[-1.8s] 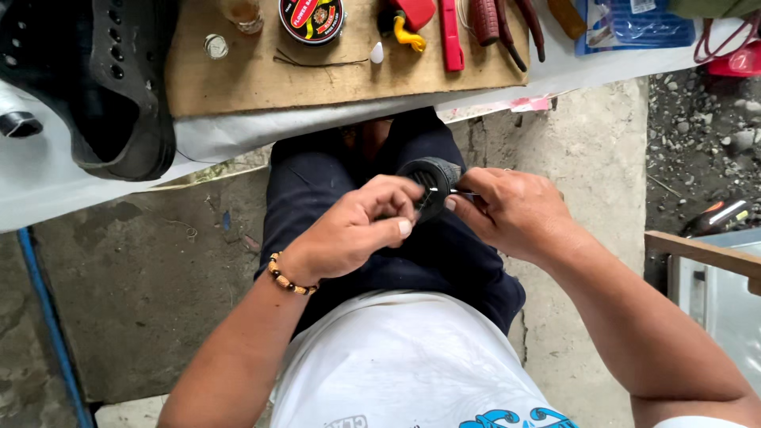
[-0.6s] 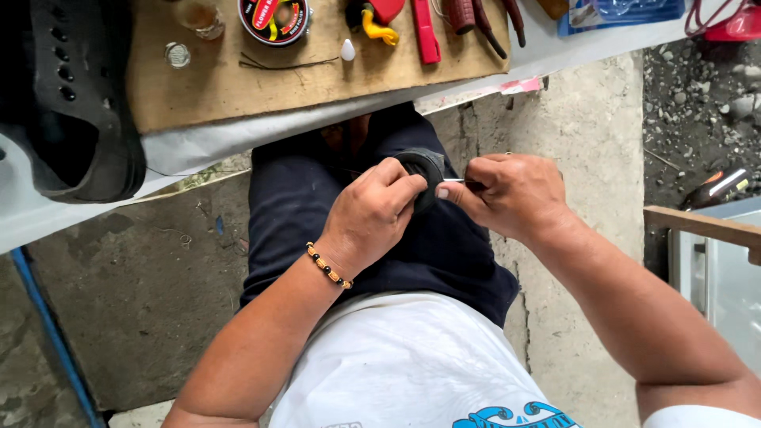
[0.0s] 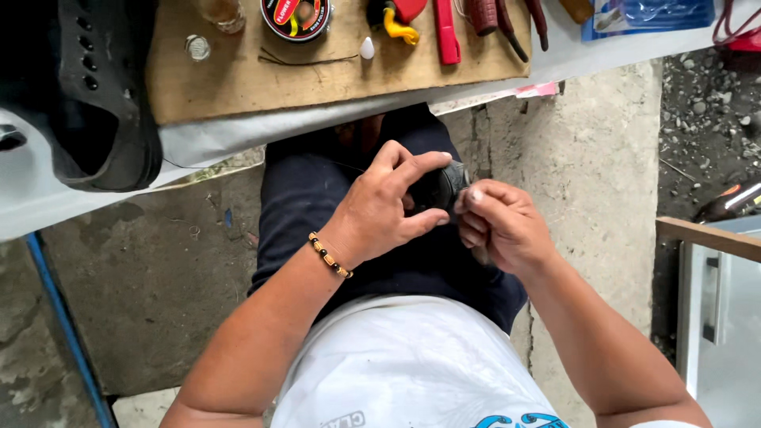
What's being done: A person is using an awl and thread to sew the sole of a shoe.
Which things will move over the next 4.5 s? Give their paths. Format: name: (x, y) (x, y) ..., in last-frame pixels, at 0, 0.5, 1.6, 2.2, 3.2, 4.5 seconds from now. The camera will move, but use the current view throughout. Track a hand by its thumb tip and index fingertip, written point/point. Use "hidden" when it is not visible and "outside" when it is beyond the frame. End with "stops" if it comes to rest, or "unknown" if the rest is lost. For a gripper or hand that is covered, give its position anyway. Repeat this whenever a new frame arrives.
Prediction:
black rubber-soled shoe: (435, 193) (433, 192) (406, 194) (412, 193) (403, 195) (405, 192)
sewing awl with wooden handle: (473, 216) (521, 210) (459, 193) (471, 194) (657, 213) (455, 188)
thin dark sewing thread: (347, 166) (504, 183) hidden hidden (387, 196) (394, 196)
left hand: (442, 213)/(448, 155) (443, 215)/(446, 157) (331, 189)/(314, 163) (403, 217)/(397, 170) (375, 207)/(364, 207) (376, 202)/(344, 215)
right hand: (472, 197)/(461, 206) (528, 186)/(515, 202) (427, 199)/(447, 204) (465, 191)/(451, 186) outside (416, 202)/(460, 198)

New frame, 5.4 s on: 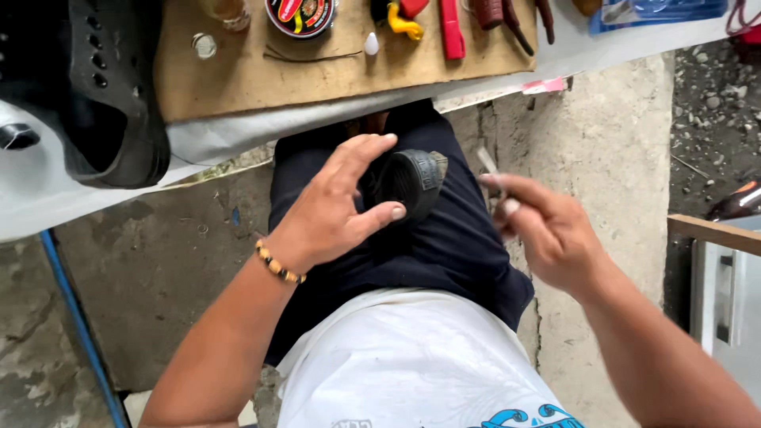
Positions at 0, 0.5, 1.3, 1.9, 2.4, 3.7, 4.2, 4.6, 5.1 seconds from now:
black rubber-soled shoe: (407, 188) (416, 183) (421, 178) (411, 170) (412, 174) (432, 175) (428, 178) (406, 177) (404, 184)
sewing awl with wooden handle: (499, 190) (491, 220) (486, 193) (471, 184) (476, 187) (492, 184) (505, 192) (455, 176) (467, 181)
thin dark sewing thread: hidden hidden hidden hidden hidden hidden hidden (362, 166) (508, 160)
left hand: (401, 208)/(391, 137) (424, 205)/(420, 132) (433, 203)/(423, 140) (426, 200)/(421, 135) (411, 193)/(399, 147) (440, 201)/(437, 150) (432, 203)/(440, 147) (306, 157)/(310, 129) (339, 172)/(336, 138)
right hand: (509, 208)/(483, 180) (491, 228)/(472, 199) (510, 201)/(471, 185) (486, 195)/(451, 178) (488, 197)/(460, 182) (453, 189)/(503, 191) (481, 178)/(487, 182) (416, 184)/(444, 188) (467, 183)/(458, 176)

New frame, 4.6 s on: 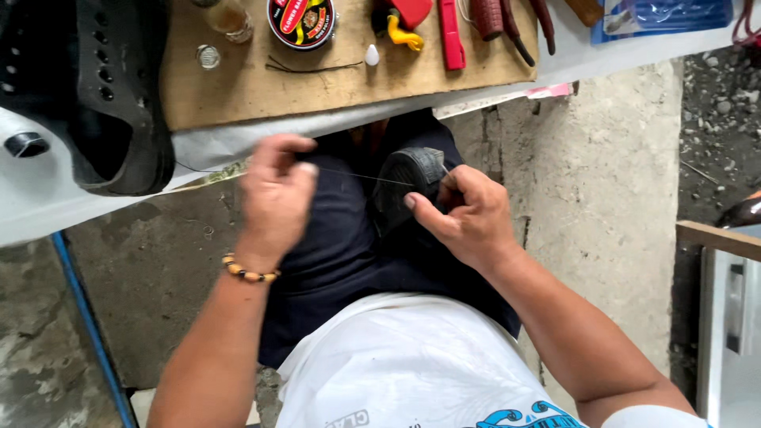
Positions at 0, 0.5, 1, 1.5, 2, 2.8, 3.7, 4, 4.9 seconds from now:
black rubber-soled shoe: (404, 188) (402, 195) (402, 195) (406, 194) (422, 193) (424, 176) (420, 178) (413, 189) (411, 186)
sewing awl with wooden handle: (454, 187) (466, 193) (468, 197) (520, 239) (473, 181) (516, 189) (475, 161) (471, 164) (520, 173)
thin dark sewing thread: (361, 177) (506, 172) hidden hidden hidden hidden (419, 174) (404, 180) hidden
left hand: (305, 168)/(309, 141) (338, 183)/(334, 150) (366, 199)/(366, 169) (386, 213)/(384, 171) (439, 231)/(422, 141) (449, 197)/(415, 120) (419, 183)/(397, 171) (378, 179)/(359, 197) (382, 180)/(377, 144)
right hand: (414, 195)/(443, 199) (465, 195)/(456, 188) (474, 197)/(464, 196) (541, 210)/(518, 205) (468, 194)/(458, 145) (510, 147)/(494, 129) (433, 174)/(469, 175) (434, 177)/(468, 181) (520, 166)/(511, 149)

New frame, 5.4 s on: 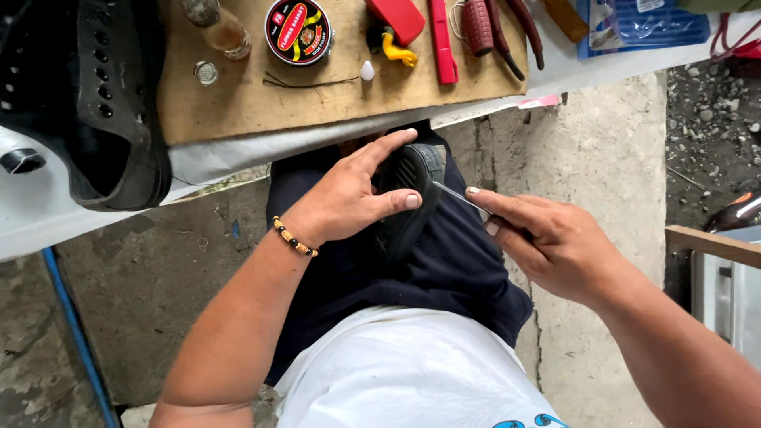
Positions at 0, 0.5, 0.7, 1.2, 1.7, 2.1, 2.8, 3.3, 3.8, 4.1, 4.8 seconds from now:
black rubber-soled shoe: (410, 195) (411, 196) (413, 195) (410, 187) (409, 185) (410, 183) (422, 196) stops
sewing awl with wooden handle: (487, 214) (487, 215) (488, 206) (478, 187) (470, 183) (469, 183) (461, 186) (466, 186) (470, 187) (472, 187) (474, 216)
left hand: (424, 200)/(417, 129) (424, 200)/(419, 131) (425, 200)/(422, 139) (432, 198)/(419, 136) (428, 200)/(420, 137) (430, 197)/(410, 128) (411, 188)/(406, 188) (419, 186)/(413, 186) (413, 186)/(419, 166) (415, 192)/(423, 174) (437, 219)/(442, 149)
right hand: (490, 224)/(472, 194) (491, 224)/(470, 196) (500, 220)/(474, 195) (500, 198)/(466, 179) (486, 192)/(453, 179) (481, 193)/(455, 174) (449, 193)/(462, 189) (451, 188)/(460, 188) (445, 189)/(459, 188) (446, 189)/(469, 189) (465, 186)/(467, 198)

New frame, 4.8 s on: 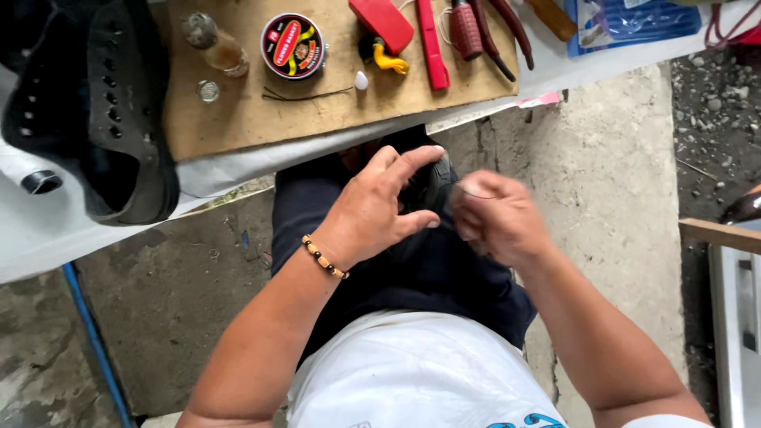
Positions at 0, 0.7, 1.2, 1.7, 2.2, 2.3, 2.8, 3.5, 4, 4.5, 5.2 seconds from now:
black rubber-soled shoe: (422, 200) (398, 199) (401, 203) (401, 203) (401, 203) (401, 203) (401, 203) (401, 203) (403, 204) (403, 204) (382, 192)
sewing awl with wooden handle: (473, 216) (449, 180) (467, 190) (470, 192) (646, 199) (644, 208) (472, 178) (445, 184) (491, 211) (493, 216) (497, 187)
thin dark sewing thread: hidden (369, 178) (474, 171) hidden hidden hidden (369, 192) (395, 201) hidden hidden hidden
left hand: (436, 221)/(438, 152) (331, 177)/(340, 149) (309, 184)/(307, 158) (348, 202)/(348, 174) (362, 207)/(364, 181) (355, 203)/(355, 194) (387, 226)/(384, 204) (386, 206)/(354, 203) (337, 189)/(329, 202) (408, 221)/(374, 151) (401, 206)/(343, 122)
right hand: (463, 187)/(466, 200) (410, 189)/(439, 193) (460, 190)/(451, 179) (467, 191)/(456, 187) (703, 177)/(677, 133) (755, 158)/(742, 92) (450, 172)/(444, 164) (404, 198)/(451, 194) (474, 176)/(469, 158) (477, 199)/(472, 188) (473, 195)/(477, 184)

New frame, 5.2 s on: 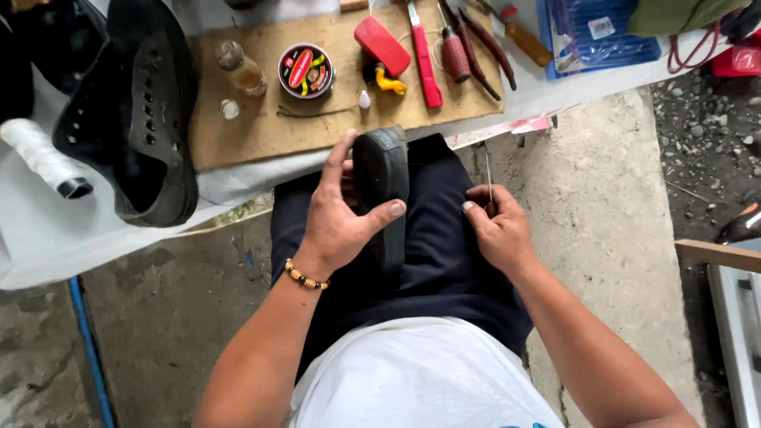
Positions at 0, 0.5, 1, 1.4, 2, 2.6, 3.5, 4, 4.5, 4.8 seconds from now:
black rubber-soled shoe: (384, 195) (366, 201) (346, 211) (378, 219) (393, 202) stops
sewing awl with wooden handle: (490, 197) (498, 195) (390, 270) (442, 210) (440, 208) (447, 204) (455, 195) (457, 184) (455, 173) (452, 172)
left hand: (401, 206)/(349, 134) (372, 200)/(311, 127) (358, 216)/(299, 159) (403, 231)/(345, 152) (413, 213)/(372, 136) (406, 205)/(381, 138) (400, 184)/(396, 129) stops
right hand: (468, 206)/(471, 195) (476, 201)/(478, 191) (381, 279)/(355, 257) (430, 228)/(421, 207) (421, 219)/(416, 201) (446, 210)/(433, 204) (460, 206)/(440, 179) (471, 199)/(442, 176) (475, 179)/(437, 167) (466, 182)/(428, 168)

